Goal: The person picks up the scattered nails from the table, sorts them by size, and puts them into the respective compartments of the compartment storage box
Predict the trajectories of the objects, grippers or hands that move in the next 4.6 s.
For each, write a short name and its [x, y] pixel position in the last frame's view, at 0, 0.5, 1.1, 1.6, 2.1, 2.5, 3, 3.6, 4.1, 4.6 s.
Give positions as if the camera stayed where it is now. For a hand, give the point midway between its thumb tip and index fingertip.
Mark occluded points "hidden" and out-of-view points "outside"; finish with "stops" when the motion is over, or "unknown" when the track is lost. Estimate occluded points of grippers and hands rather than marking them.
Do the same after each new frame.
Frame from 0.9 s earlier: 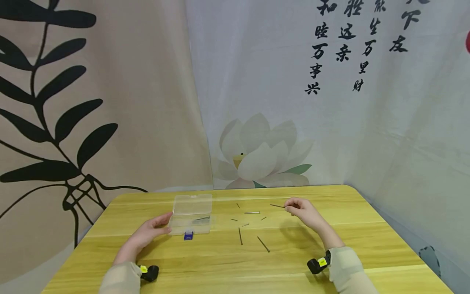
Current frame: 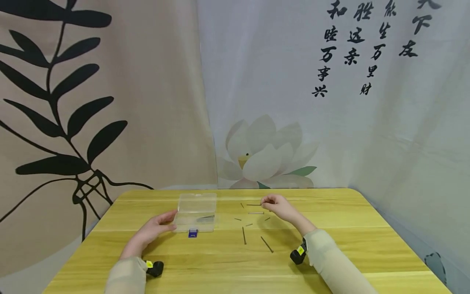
long metal nail: [254, 205] [230, 202] [211, 204] [204, 212] [204, 216] [203, 217] [205, 217] hidden hidden hidden
right hand: [257, 205] [233, 200] [215, 202] [208, 210] [207, 213] [206, 214] [211, 212] [245, 211] [260, 208] [258, 212]

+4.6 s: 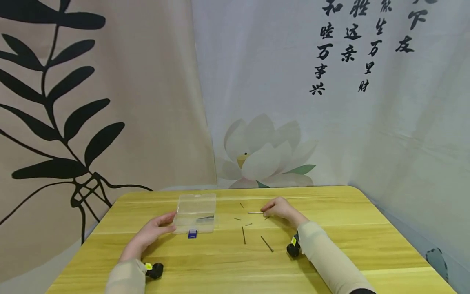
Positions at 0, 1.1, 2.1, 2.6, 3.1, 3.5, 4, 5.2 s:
long metal nail: [256, 213] [256, 212] [259, 190] [257, 183] [253, 180] [249, 180] [236, 183] [213, 197]
right hand: [257, 212] [258, 212] [261, 189] [259, 181] [255, 178] [250, 179] [238, 182] [216, 194]

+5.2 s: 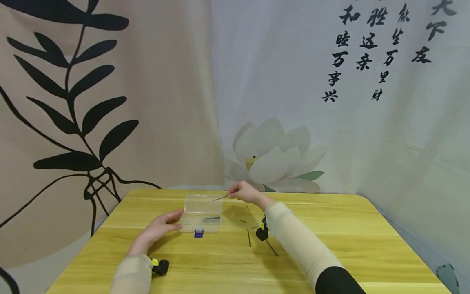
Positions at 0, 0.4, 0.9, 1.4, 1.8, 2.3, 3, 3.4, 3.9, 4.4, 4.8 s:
long metal nail: [220, 198] [213, 206] [210, 214] [210, 216] [211, 218] hidden hidden hidden hidden hidden hidden
right hand: [223, 196] [216, 203] [212, 210] [212, 213] [212, 214] [219, 208] [250, 216] [267, 235] [273, 247] [272, 253] [271, 253]

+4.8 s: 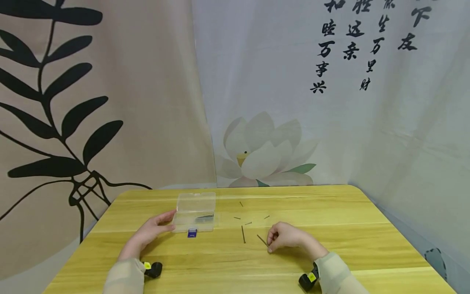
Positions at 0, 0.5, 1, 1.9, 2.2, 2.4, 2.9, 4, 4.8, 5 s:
long metal nail: [264, 242] [261, 246] [263, 247] [273, 222] [283, 212] [286, 209] [284, 209] [229, 203] [212, 202] [209, 203]
right hand: [264, 248] [265, 247] [268, 245] [276, 224] [285, 216] [287, 213] [285, 212] [232, 204] [218, 202] [215, 203]

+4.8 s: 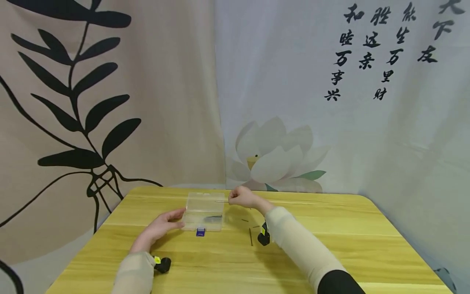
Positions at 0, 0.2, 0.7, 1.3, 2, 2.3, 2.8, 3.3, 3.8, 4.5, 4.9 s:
long metal nail: [222, 202] [219, 203] [214, 209] [213, 216] [213, 216] [213, 217] hidden hidden hidden hidden hidden
right hand: [228, 202] [225, 203] [219, 210] [215, 214] [216, 216] [216, 214] [233, 205] [245, 220] [250, 233] [248, 244] [252, 243]

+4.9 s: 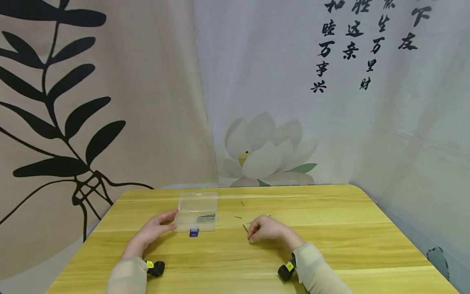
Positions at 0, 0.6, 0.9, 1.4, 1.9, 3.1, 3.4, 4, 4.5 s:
long metal nail: [247, 231] [249, 228] [249, 228] [250, 232] [252, 224] [258, 213] [256, 211] [248, 203] [231, 202]
right hand: [245, 239] [252, 232] [253, 233] [256, 233] [257, 226] [263, 215] [260, 213] [251, 205] [235, 205]

